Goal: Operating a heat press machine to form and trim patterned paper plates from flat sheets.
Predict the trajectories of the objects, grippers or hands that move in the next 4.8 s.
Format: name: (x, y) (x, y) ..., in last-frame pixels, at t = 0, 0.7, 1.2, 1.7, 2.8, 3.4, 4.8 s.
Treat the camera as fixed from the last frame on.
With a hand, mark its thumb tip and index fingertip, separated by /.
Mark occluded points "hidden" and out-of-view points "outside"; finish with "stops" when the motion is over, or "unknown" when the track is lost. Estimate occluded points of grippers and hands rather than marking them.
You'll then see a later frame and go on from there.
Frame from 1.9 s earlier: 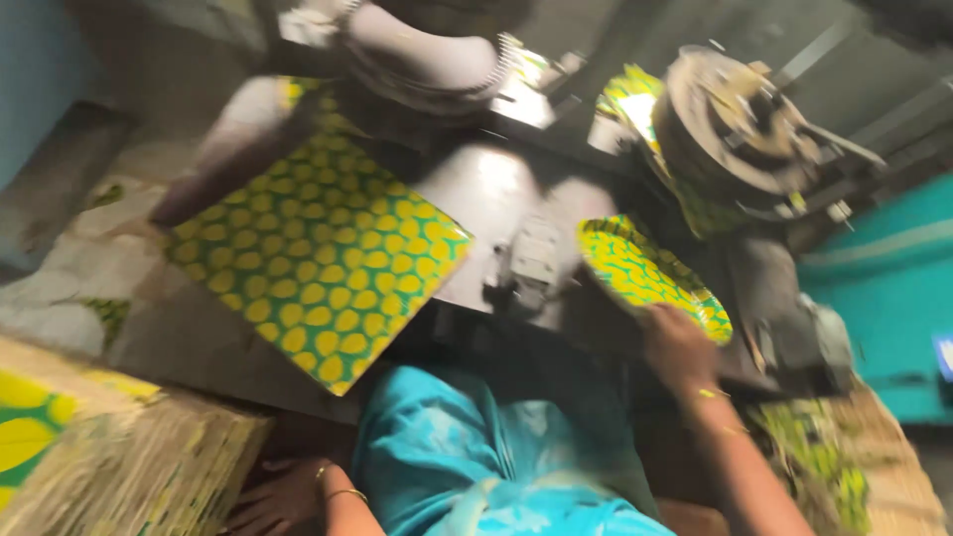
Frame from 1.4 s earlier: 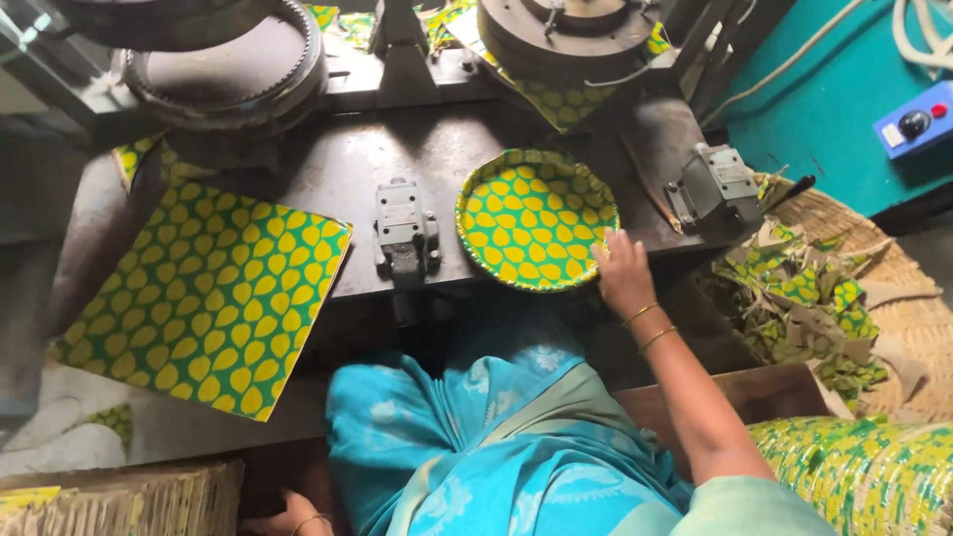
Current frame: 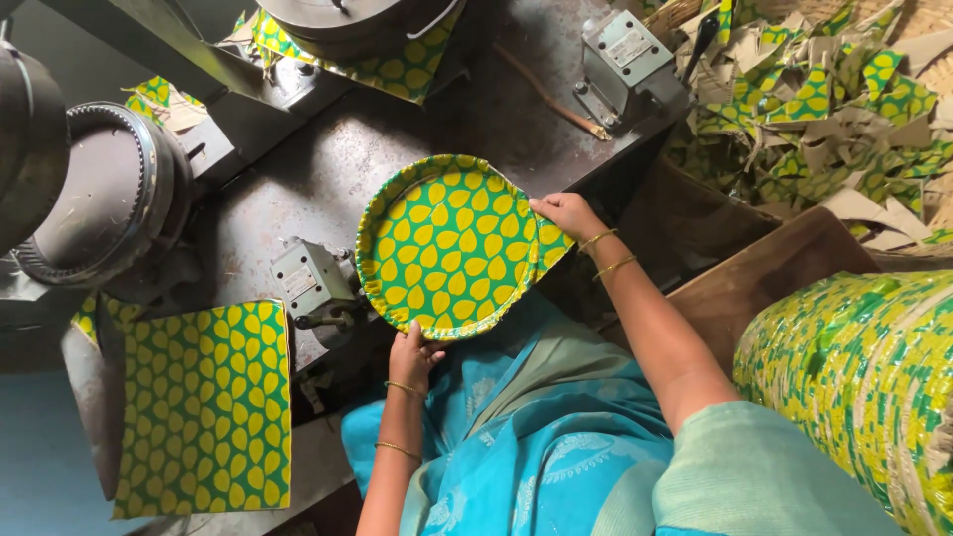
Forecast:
leaf-patterned paper plate: (448, 246) (441, 232) (430, 211) stops
leaf-patterned paper plate blank: (204, 408) (204, 408) (204, 408) (204, 408) (188, 405) (71, 434) (97, 210)
patterned paper corner scrap: (551, 243) (560, 278) (748, 179) hidden hidden hidden hidden
left hand: (414, 320)/(422, 317) (409, 311)/(422, 307) (414, 345)/(403, 334) (290, 474)/(244, 459) (246, 463)/(246, 459) outside (324, 527)/outside
right hand: (532, 201)/(532, 215) (573, 248)/(577, 252) (792, 182)/(779, 178) (498, 296)/(490, 287) (392, 371)/(380, 364) (384, 366)/(372, 356) (192, 152)/(176, 146)

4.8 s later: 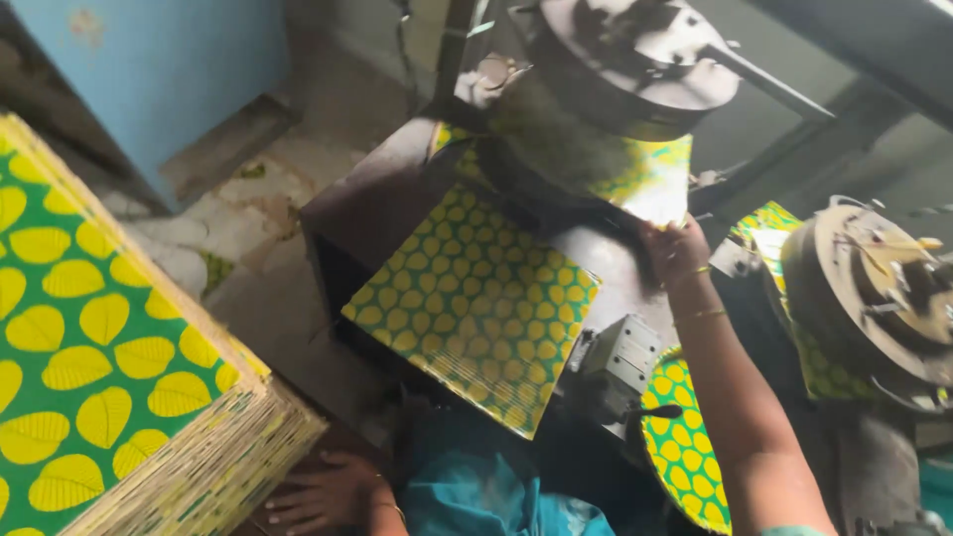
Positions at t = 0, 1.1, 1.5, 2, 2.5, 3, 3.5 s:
leaf-patterned paper plate blank: (596, 161) (573, 157) stops
black valve lever: (661, 411) (661, 411) (661, 411) (610, 431) (614, 436) stops
left hand: (318, 453)/(272, 484) (313, 455)/(270, 484) (321, 456)/(276, 485) (319, 461)/(272, 489) (321, 466)/(276, 493) stops
right hand: (669, 222)/(667, 207) (654, 222)/(645, 223) (643, 403)/(590, 384) (574, 455)/(571, 435) (581, 445)/(580, 432) stops

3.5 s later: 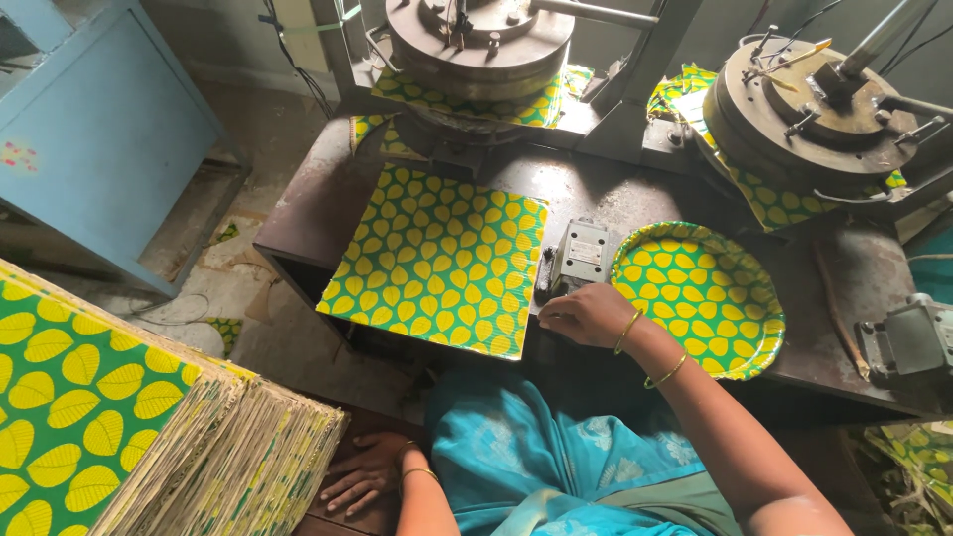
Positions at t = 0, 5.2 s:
black valve lever: (567, 307) (591, 298)
right hand: (547, 325)/(543, 319) (575, 231)/(571, 225)

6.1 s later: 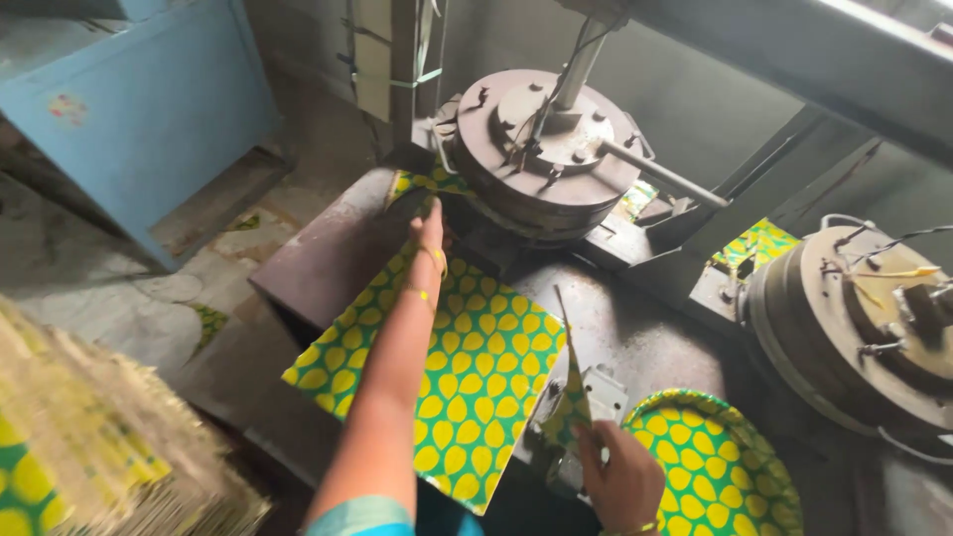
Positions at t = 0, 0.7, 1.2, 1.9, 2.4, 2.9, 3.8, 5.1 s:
long curved paper offcut: (569, 390) (554, 421) outside hidden hidden hidden hidden hidden
small patterned paper offcut: (441, 183) (462, 382) hidden hidden hidden hidden hidden hidden
black valve lever: (618, 509) (618, 509) (618, 509) (618, 509) (619, 477) (632, 467) (632, 464) (613, 510)
left hand: (435, 200)/(442, 214) (436, 394)/(427, 405) outside outside/(308, 525) outside outside outside outside
right hand: (580, 431)/(591, 434) (577, 445)/(587, 439) outside outside (614, 430)/(620, 432) (621, 413)/(630, 422) (624, 409)/(629, 415) (589, 485)/(595, 457)

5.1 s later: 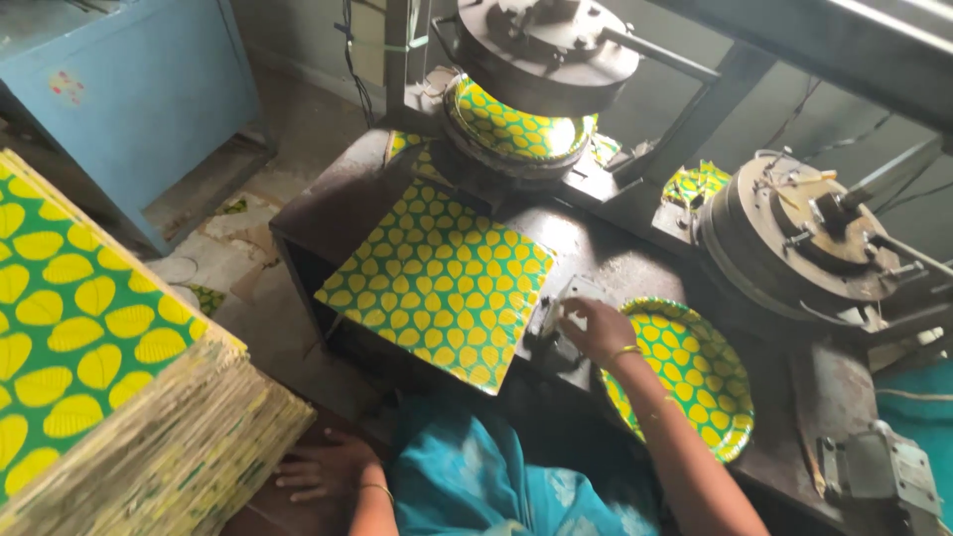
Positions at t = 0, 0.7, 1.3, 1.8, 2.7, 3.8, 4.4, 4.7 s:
leaf-patterned paper plate blank: (521, 122) (521, 117) (474, 249) (461, 316) (612, 423) (540, 350) (749, 352) (752, 373)
patterned paper corner scrap: hidden hidden hidden hidden (673, 480) outside hidden hidden
black valve lever: (578, 328) (604, 337) (627, 346) stops
left hand: (332, 428)/(281, 450) (343, 431)/(301, 457) (353, 422)/(304, 453) (388, 421)/(357, 413) (458, 417)/(455, 393) (443, 379)/(451, 365) (624, 337)/(622, 336) (605, 363)/(593, 354)
right hand: (559, 321)/(563, 303) (511, 182)/(526, 147) (463, 337)/(454, 306) (499, 395)/(492, 382) (676, 434)/(669, 427) outside (769, 471)/(764, 465) (711, 450)/(756, 426)

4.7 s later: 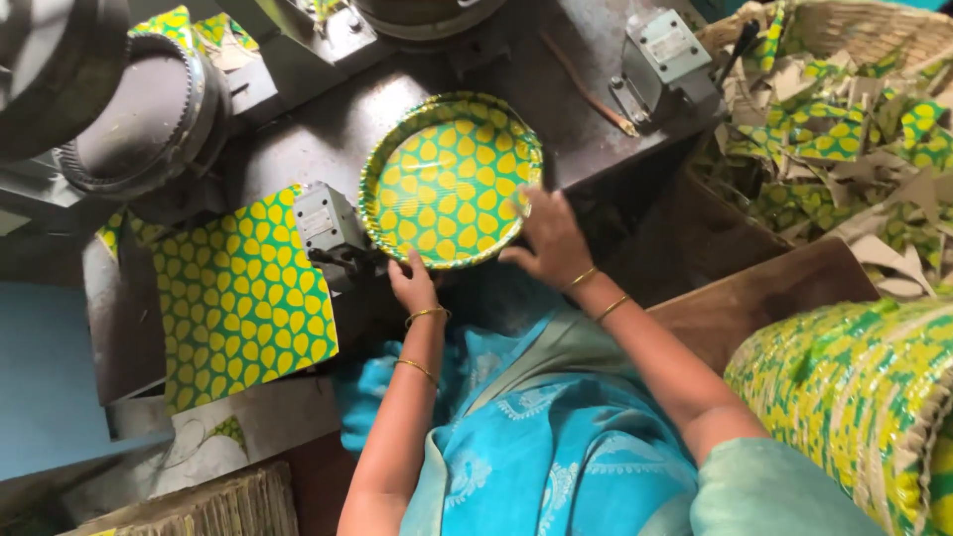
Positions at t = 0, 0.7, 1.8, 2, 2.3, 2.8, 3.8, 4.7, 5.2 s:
leaf-patterned paper plate blank: (450, 180) (527, 20) hidden hidden hidden hidden hidden hidden hidden
leaf-patterned square paper sheet: (243, 301) (243, 301) (243, 301) (243, 301) (264, 316) (232, 333) (171, 177) (160, 134) (153, 142)
left hand: (413, 251)/(406, 249) (412, 321)/(408, 309) (365, 366)/(355, 351) (352, 370)/(293, 359) (312, 373)/(321, 372) (272, 457)/(281, 450) (322, 474)/(317, 522) (301, 487)/(300, 533) (305, 485)/(304, 532)
right hand: (501, 258)/(512, 203) (562, 223)/(540, 200) (668, 282)/(721, 218) (500, 317)/(493, 264) (369, 406)/(341, 380) (344, 356)/(301, 335) (285, 143)/(269, 136) (247, 101)/(249, 73) (251, 101)/(254, 73)

